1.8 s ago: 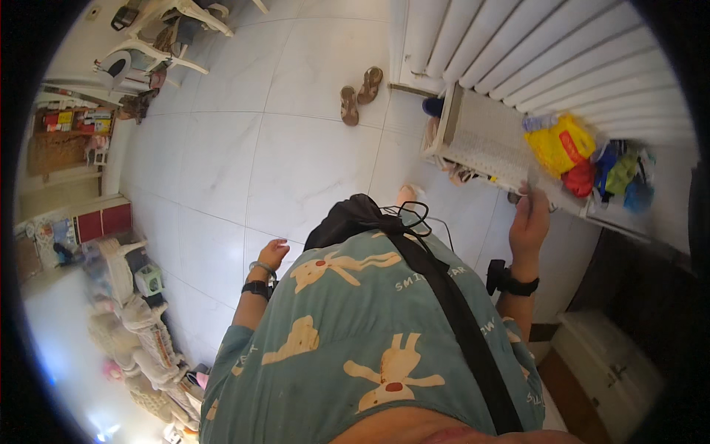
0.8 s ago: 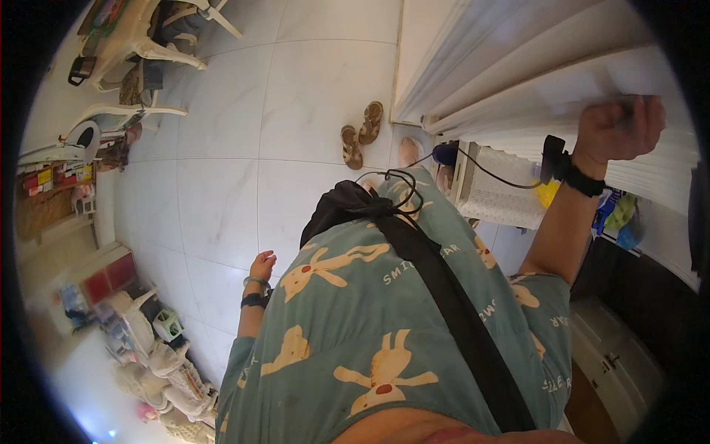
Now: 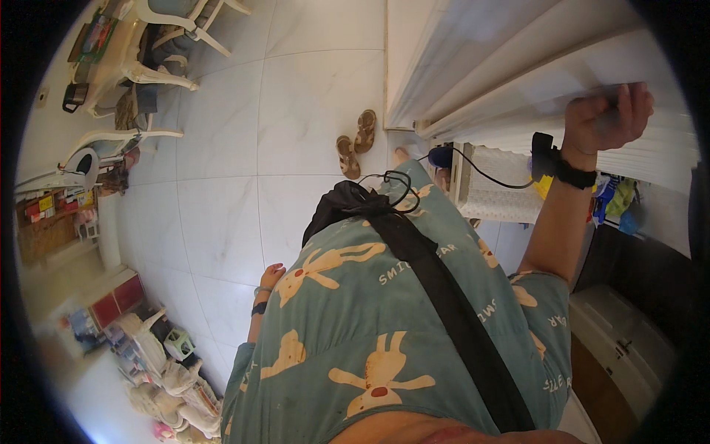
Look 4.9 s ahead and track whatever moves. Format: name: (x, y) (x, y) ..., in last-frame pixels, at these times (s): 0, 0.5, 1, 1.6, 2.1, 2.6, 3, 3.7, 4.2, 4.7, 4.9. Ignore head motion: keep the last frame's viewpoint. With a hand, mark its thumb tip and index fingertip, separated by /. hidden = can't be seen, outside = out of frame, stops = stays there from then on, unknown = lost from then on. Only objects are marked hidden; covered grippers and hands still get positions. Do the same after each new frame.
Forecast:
metal scraper with black handle: (610, 111) (605, 105) (606, 111) (607, 118) (603, 108) (600, 100) (608, 101) (319, 155) (221, 202) (201, 202) (184, 195)
right hand: (608, 99)/(621, 85) (602, 91)/(616, 78) (602, 95)/(619, 85) (606, 103)/(622, 90) (606, 95)/(619, 82) (599, 93)/(616, 75) (608, 91)/(622, 79) (337, 169)/(314, 144) (470, 60)/(498, 17) outside outside

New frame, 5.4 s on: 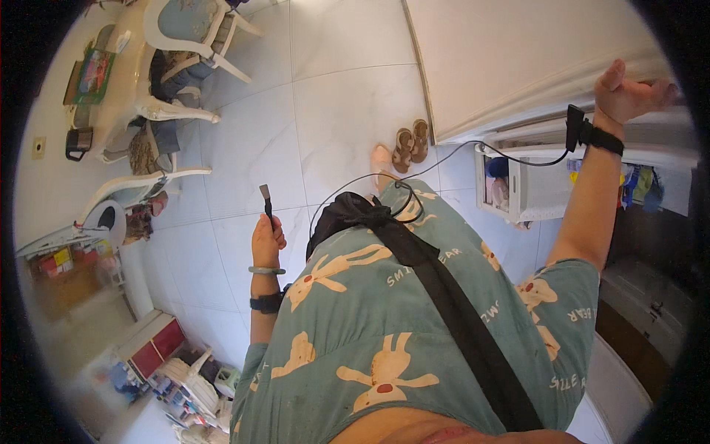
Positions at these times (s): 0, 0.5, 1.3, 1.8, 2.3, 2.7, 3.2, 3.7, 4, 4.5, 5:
metal scraper with black handle: (267, 204) (255, 204) (265, 193) (271, 180) (310, 90) (320, 54) (352, 23) (296, 30) (310, 33) (315, 33) (305, 37)
left hand: (263, 214)/(277, 226) (249, 213)/(264, 225) (256, 200)/(269, 215) (265, 191)/(279, 205) (301, 103)/(308, 114) (312, 63)/(319, 69) (335, 31)/(343, 30) (285, 41)/(293, 39) (298, 40)/(306, 40) (303, 41)/(311, 41) (294, 45)/(301, 45)

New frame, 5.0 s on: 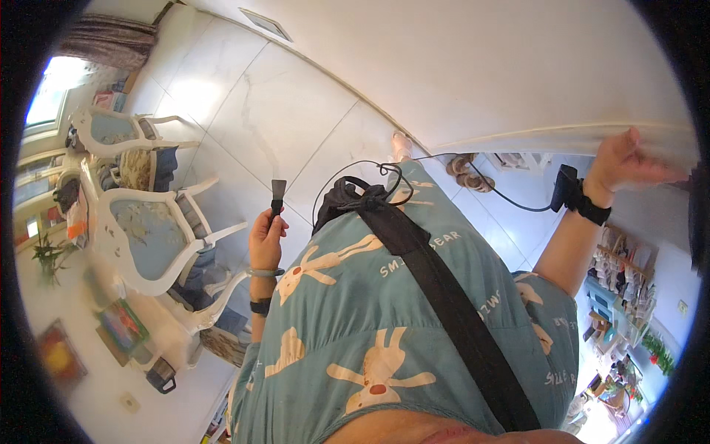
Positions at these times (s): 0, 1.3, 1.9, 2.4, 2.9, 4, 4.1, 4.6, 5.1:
metal scraper with black handle: (277, 203) (265, 58) outside outside outside outside outside outside outside
left hand: (278, 219)/(282, 211) (273, 85)/(267, 73) (259, 264)/(266, 265) (219, 245)/(223, 243) (258, 285)/(264, 286) (249, 251)/(254, 252) (236, 251)/(242, 251) (159, 178)/(163, 179) (222, 227)/(229, 229)
right hand: (627, 119)/(685, 175) (278, 73)/(270, 66) outside outside outside outside outside outside outside

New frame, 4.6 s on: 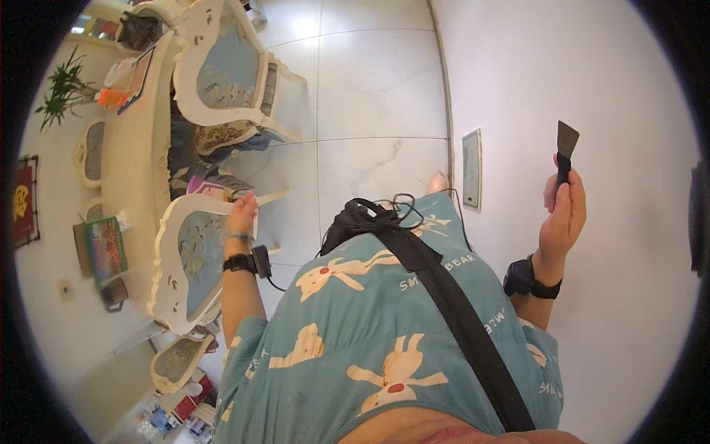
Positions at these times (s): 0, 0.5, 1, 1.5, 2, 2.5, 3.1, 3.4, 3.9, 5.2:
metal scraper with black handle: (565, 159) (517, 75) outside outside outside outside outside outside outside outside
left hand: (249, 200)/(252, 200) (272, 275)/(275, 276) (294, 157)/(294, 157) (272, 195)/(275, 198) (268, 85)/(269, 87) outside outside (298, 0)/(301, 4) outside outside
right hand: (565, 185)/(558, 163) (532, 101)/(520, 81) outside outside outside outside outside outside outside outside

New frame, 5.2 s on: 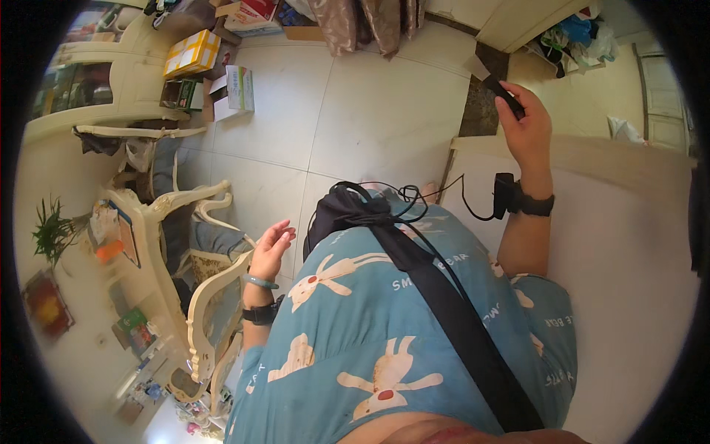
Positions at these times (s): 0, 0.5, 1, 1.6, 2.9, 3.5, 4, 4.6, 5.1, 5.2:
metal scraper with black handle: (494, 84) (514, 73) (503, 6) (576, 19) (621, 29) (623, 25) (613, 26) hidden hidden hidden
left hand: (286, 234)/(287, 223) (262, 163)/(265, 155) (282, 142)/(283, 136) (296, 75)/(298, 73) (321, 46)/(323, 47) (301, 56)/(304, 57) (322, 49)/(324, 51) (352, 14)/(347, 18) outside outside
right hand: (500, 102)/(504, 90) (524, 91)/(528, 80) (513, 17)/(515, 9) (582, 33)/(589, 24) unknown

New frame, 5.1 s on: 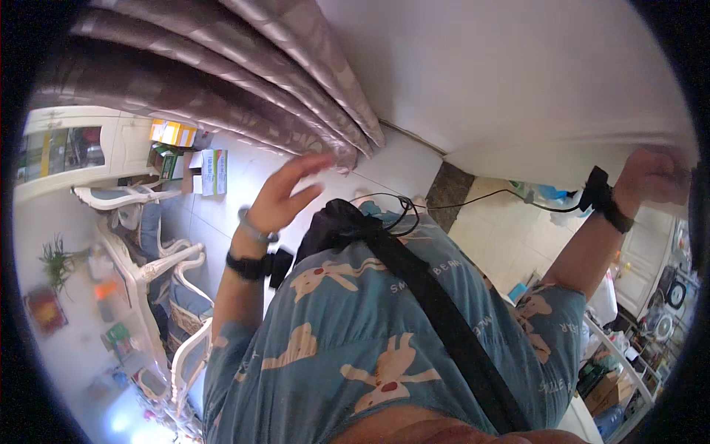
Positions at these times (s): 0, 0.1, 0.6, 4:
brown patterned curtain: (216, 78) (216, 78) (172, 104) (87, 190)
white sheer curtain: hidden hidden (228, 22) (171, 56)
left hand: (322, 187)/(330, 160) (362, 142)/(373, 104) (212, 102)/(198, 84) (176, 152)/(159, 148)
right hand: (671, 160)/(674, 163) (671, 144)/(677, 149) (676, 157)/(684, 165) (682, 196)/(683, 201)

